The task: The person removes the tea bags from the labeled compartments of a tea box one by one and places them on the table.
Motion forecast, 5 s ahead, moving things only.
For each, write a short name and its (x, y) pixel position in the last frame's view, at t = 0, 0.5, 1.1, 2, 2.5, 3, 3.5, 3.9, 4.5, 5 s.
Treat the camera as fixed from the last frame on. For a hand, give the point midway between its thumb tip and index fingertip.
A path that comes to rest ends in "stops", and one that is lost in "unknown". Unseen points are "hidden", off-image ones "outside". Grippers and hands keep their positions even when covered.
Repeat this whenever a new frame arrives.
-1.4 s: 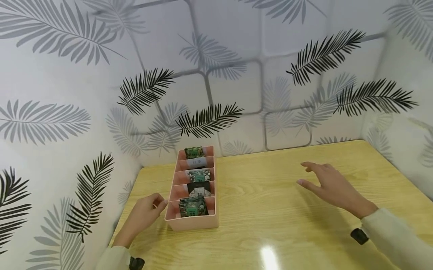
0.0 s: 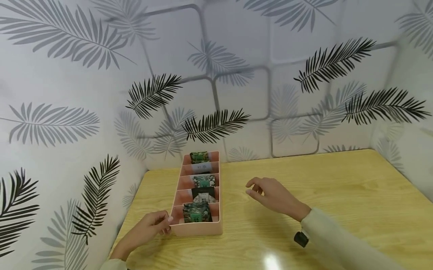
dark tea bag with green house print: (197, 214) (197, 214) (197, 214) (196, 213) (196, 213) (197, 210) (206, 198) (214, 189) (227, 180) (233, 176)
right hand: (245, 185) (230, 190) (212, 202) (206, 208) (204, 207) (206, 195) (216, 183) (225, 174) (237, 167) (241, 163)

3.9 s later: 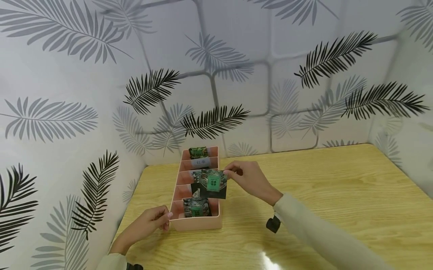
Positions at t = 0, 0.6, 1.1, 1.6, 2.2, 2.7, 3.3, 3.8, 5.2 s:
dark tea bag with green house print: (213, 184) (226, 176) (232, 172) (237, 169) (242, 168) (241, 169) (242, 168) (242, 170) (240, 172)
right hand: (224, 170) (236, 163) (240, 159) (243, 157) (247, 156) (246, 157) (246, 157) (247, 158) (234, 165)

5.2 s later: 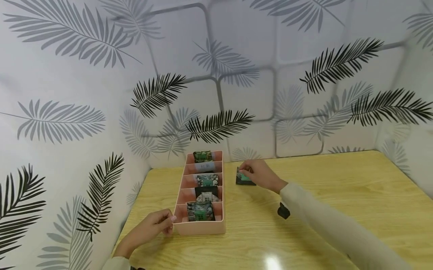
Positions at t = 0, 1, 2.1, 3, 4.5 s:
right hand: (239, 169) (214, 193) (209, 204) (208, 204) (208, 195)

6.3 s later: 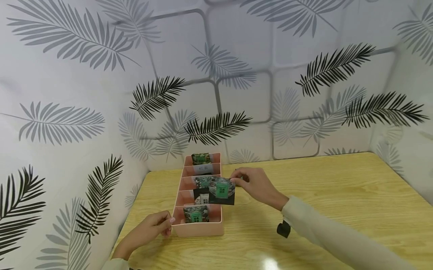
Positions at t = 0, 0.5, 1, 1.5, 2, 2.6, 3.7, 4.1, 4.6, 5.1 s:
dark tea bag with green house print: (222, 191) (234, 189) (250, 185) (262, 180) (269, 177) stops
right hand: (231, 177) (242, 174) (256, 171) (266, 168) (272, 165) (270, 162) (269, 163) (269, 163) (264, 165) (255, 167)

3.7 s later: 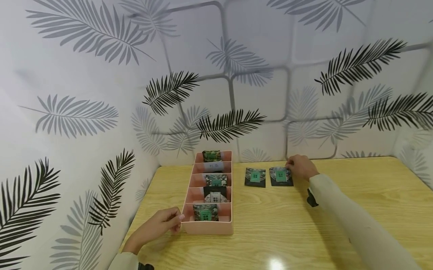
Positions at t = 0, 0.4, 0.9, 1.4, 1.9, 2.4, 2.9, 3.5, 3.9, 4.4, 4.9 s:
right hand: (282, 164) (281, 163) (276, 166) (267, 167) (256, 174) (246, 183) (235, 192) (222, 200) (218, 203) (216, 204) (209, 206)

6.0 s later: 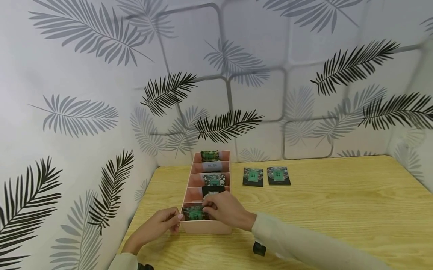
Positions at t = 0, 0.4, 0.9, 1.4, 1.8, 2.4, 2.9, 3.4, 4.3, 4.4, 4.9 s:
dark tea bag with green house print: (195, 214) (198, 212) (203, 207) (205, 203) (209, 198) (220, 192) (233, 188) (251, 183) (275, 181) (278, 180) (291, 177)
right hand: (205, 203) (208, 199) (212, 193) (215, 189) (219, 184) (228, 179) (241, 175) (257, 171) (280, 169) (283, 168) (295, 164)

